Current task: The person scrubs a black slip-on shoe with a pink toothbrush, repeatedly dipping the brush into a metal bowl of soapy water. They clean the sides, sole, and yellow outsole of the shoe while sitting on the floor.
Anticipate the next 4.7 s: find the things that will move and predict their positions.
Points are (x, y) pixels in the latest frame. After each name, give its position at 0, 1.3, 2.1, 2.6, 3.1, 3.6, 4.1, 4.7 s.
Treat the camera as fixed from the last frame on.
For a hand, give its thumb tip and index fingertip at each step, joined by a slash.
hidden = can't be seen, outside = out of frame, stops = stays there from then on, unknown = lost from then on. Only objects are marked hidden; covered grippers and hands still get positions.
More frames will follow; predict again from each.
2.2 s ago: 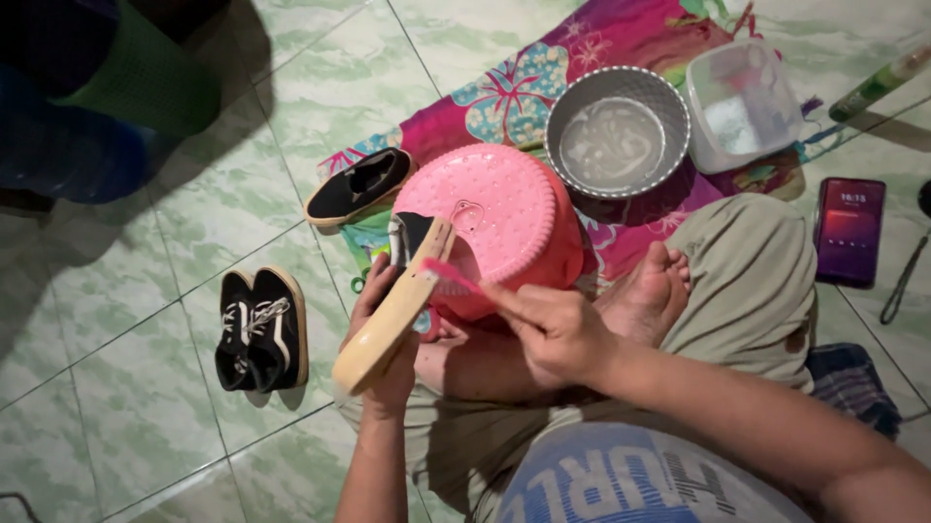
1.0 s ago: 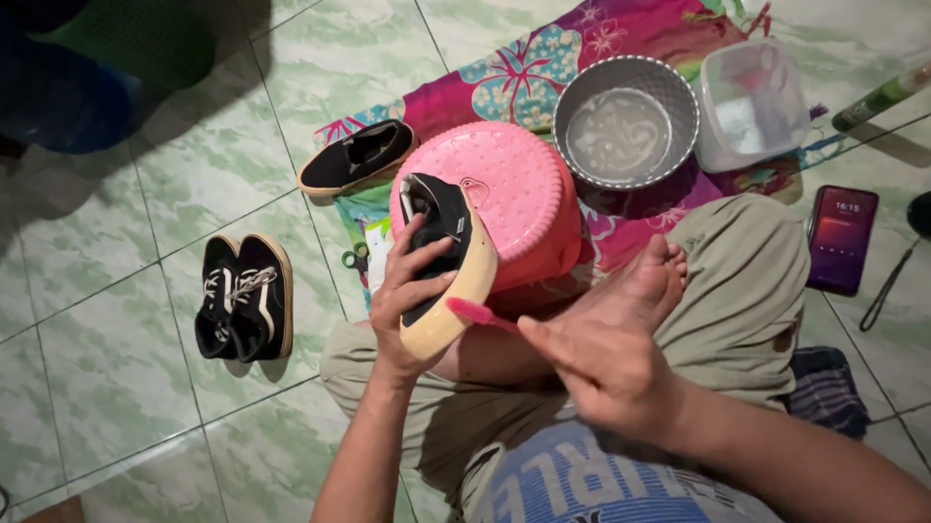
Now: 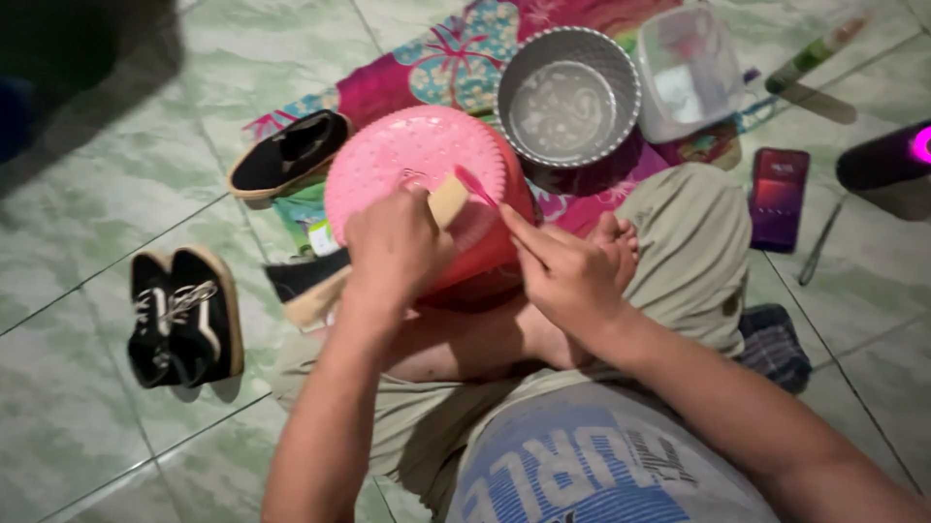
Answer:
black slip-on shoe with yellow sole: (364, 259) (405, 191) (412, 187) (421, 193) (426, 175) (425, 186) stops
pink toothbrush: (483, 195) (458, 165) (479, 103) (580, 109) (588, 111) (611, 107) (452, 145) (436, 196)
left hand: (455, 232)/(428, 216) (425, 224)/(411, 194) (413, 226)/(417, 195) (405, 233)/(415, 202) (416, 231)/(386, 142) (442, 246)/(377, 184) (446, 249)/(380, 187) (444, 253)/(379, 192)
right hand: (521, 234)/(501, 213) (501, 205)/(473, 179) (515, 153)/(496, 121) (602, 136)/(579, 119) (606, 137)/(601, 133) (628, 135)/(619, 116) (494, 186)/(465, 160) (490, 233)/(447, 208)

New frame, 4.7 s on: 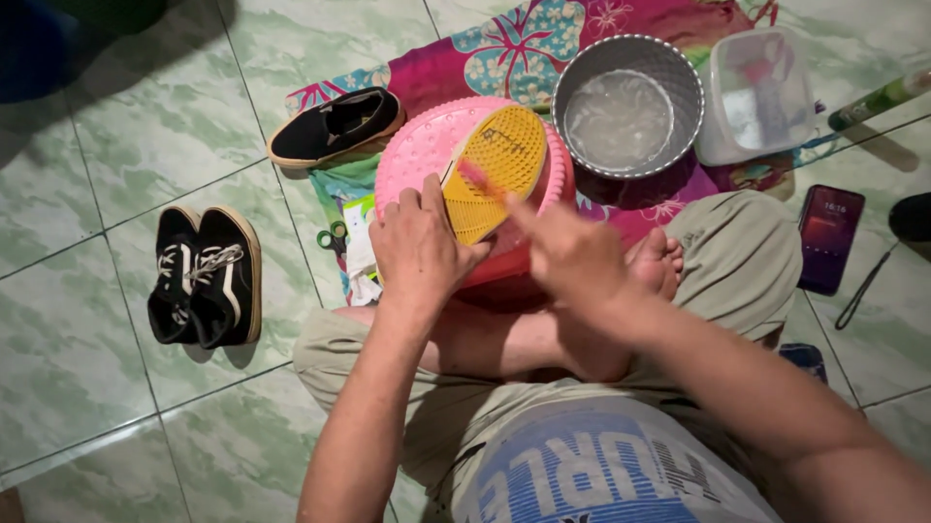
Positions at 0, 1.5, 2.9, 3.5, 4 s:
pink toothbrush: (492, 190) (545, 128) (477, 207) (478, 215) (547, 180)
left hand: (487, 248)/(432, 178) (488, 249)/(432, 178) (481, 259)/(424, 195) stops
right hand: (540, 235)/(502, 204) (569, 173)/(551, 150) (551, 222)/(503, 208) (548, 237)/(495, 220) (602, 204)/(571, 184)

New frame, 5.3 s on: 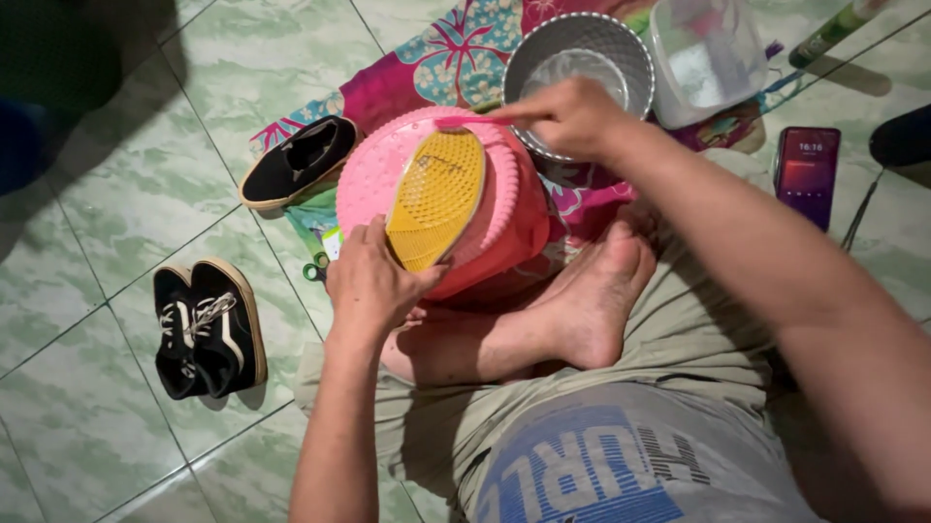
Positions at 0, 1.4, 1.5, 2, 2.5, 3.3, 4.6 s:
black slip-on shoe with yellow sole: (432, 208) (429, 223) (429, 228) (435, 205) stops
pink toothbrush: (474, 119) (590, 99) (589, 96) (555, 127) (497, 169) (449, 173) (433, 152)
left hand: (449, 264)/(391, 231) (431, 318)/(333, 249) (431, 317)/(359, 262) (452, 287)/(378, 255) (444, 288)/(368, 252) stops
right hand: (539, 117)/(491, 116) (614, 117)/(608, 119) (623, 118)/(592, 103) (597, 157)/(565, 142) (563, 190)/(522, 174) (509, 206)/(460, 178) (494, 170)/(452, 154)

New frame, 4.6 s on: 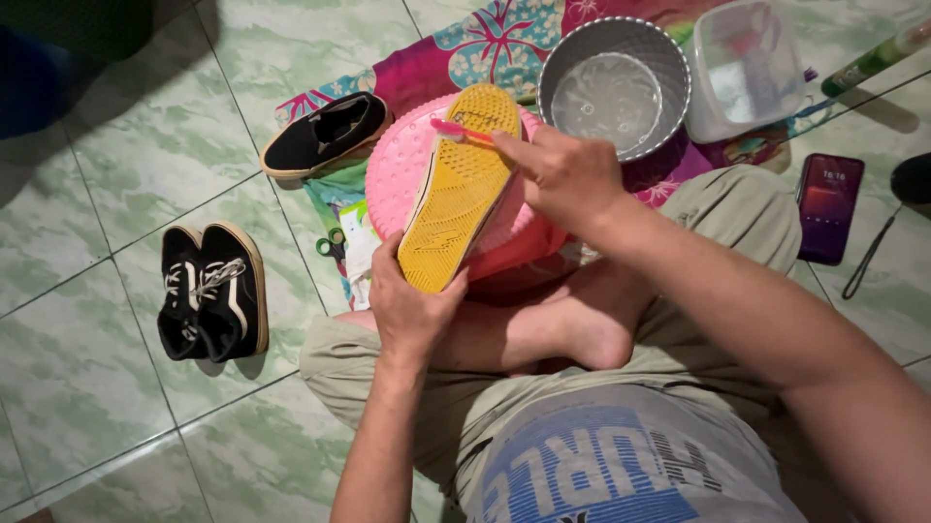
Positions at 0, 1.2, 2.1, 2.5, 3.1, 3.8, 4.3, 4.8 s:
black slip-on shoe with yellow sole: (460, 189) (449, 196) (435, 196) (450, 147) (456, 134) (458, 134) (467, 135) (469, 135)
pink toothbrush: (471, 135) (460, 261) (646, 94) (621, 110) (650, 147) (578, 141) (517, 163) (464, 211)
left hand: (464, 274)/(395, 232) (464, 285)/(389, 235) (437, 279)/(380, 231) (471, 228)/(384, 166) (462, 201)/(387, 154) (466, 205)/(390, 152) (477, 210)/(414, 162) (475, 214)/(418, 167)
right hand: (529, 160)/(490, 139) (527, 278)/(488, 265) (703, 120)/(663, 88) (656, 126)/(631, 108) (678, 185)/(666, 156) (598, 172)/(593, 153) (544, 165)/(549, 160) (485, 196)/(485, 193)

